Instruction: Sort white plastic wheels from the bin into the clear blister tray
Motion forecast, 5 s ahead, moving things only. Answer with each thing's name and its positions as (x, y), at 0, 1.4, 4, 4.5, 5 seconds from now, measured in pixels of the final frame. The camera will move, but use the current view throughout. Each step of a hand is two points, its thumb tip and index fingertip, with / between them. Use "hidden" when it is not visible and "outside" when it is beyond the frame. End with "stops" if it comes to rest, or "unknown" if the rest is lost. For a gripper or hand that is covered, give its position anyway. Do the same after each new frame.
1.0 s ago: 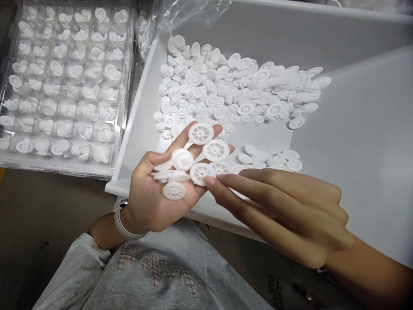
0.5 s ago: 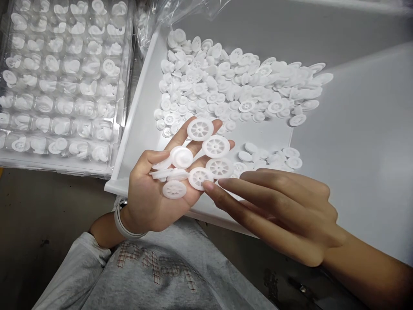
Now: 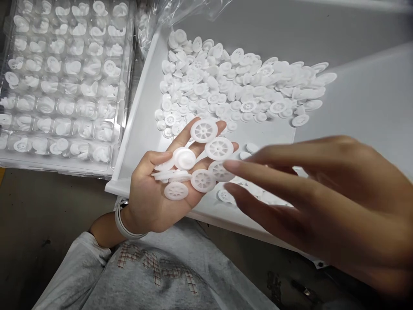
handful of white plastic wheels: (194, 160) (185, 161) (188, 157) stops
white spoked plastic wheel: (203, 180) hidden (198, 177) (236, 190) hidden
left hand: (176, 149)/(202, 114) (177, 148)/(199, 117) (168, 145)/(190, 114) (166, 144)/(187, 113) (171, 144)/(189, 116)
right hand: (229, 179)/(219, 166) (227, 189)/(204, 175) unknown

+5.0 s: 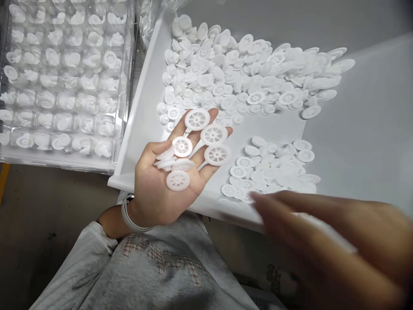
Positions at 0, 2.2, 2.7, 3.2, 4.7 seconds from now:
left hand: (177, 137)/(195, 108) (171, 140)/(197, 104) (177, 139)/(202, 107) (184, 140)/(215, 105) (182, 139)/(205, 103)

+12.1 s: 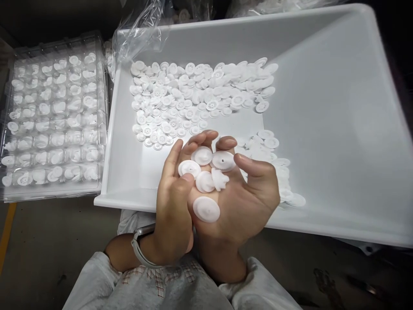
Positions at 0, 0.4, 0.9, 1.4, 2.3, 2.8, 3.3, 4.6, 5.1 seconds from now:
handful of white plastic wheels: (206, 178) (211, 181) (205, 185) (205, 175) (187, 174) (183, 167) (191, 169) (186, 168) (184, 165)
left hand: (193, 167)/(186, 137) (210, 174)/(193, 141) (192, 167)/(186, 143) (188, 162)/(177, 142) (193, 164)/(184, 142) (190, 164)/(174, 134) (189, 166)/(190, 133) (167, 158)/(178, 127) (164, 159)/(177, 131)
right hand: (237, 154)/(228, 149) (257, 138)/(243, 173) (278, 136)/(253, 178) (272, 137)/(263, 177) (227, 153)/(205, 185) (194, 175)/(202, 179) (213, 149)/(212, 161) unknown

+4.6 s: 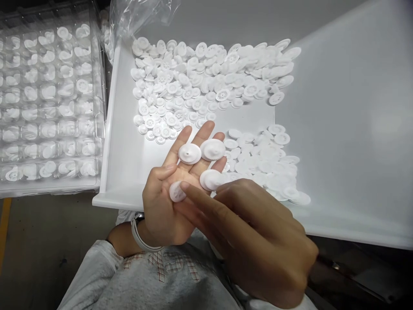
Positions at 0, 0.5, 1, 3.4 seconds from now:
left hand: (177, 157)/(190, 120) (172, 157)/(188, 124) (172, 155)/(186, 121) (180, 154)/(201, 121)

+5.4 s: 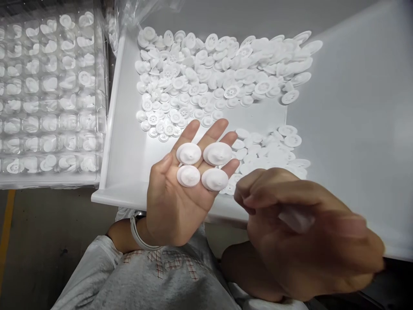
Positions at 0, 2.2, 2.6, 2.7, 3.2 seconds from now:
handful of white plastic wheels: (203, 166) (220, 173) (221, 178) (221, 178) (229, 175)
left hand: (178, 146)/(201, 117) (226, 161)/(228, 150) (238, 163)/(238, 163) (232, 155)/(237, 161) (230, 154)/(252, 141)
right hand: (312, 196)/(255, 206) (233, 194)/(227, 201) (235, 197)/(234, 202) (232, 198)/(230, 205) (232, 193)/(232, 204)

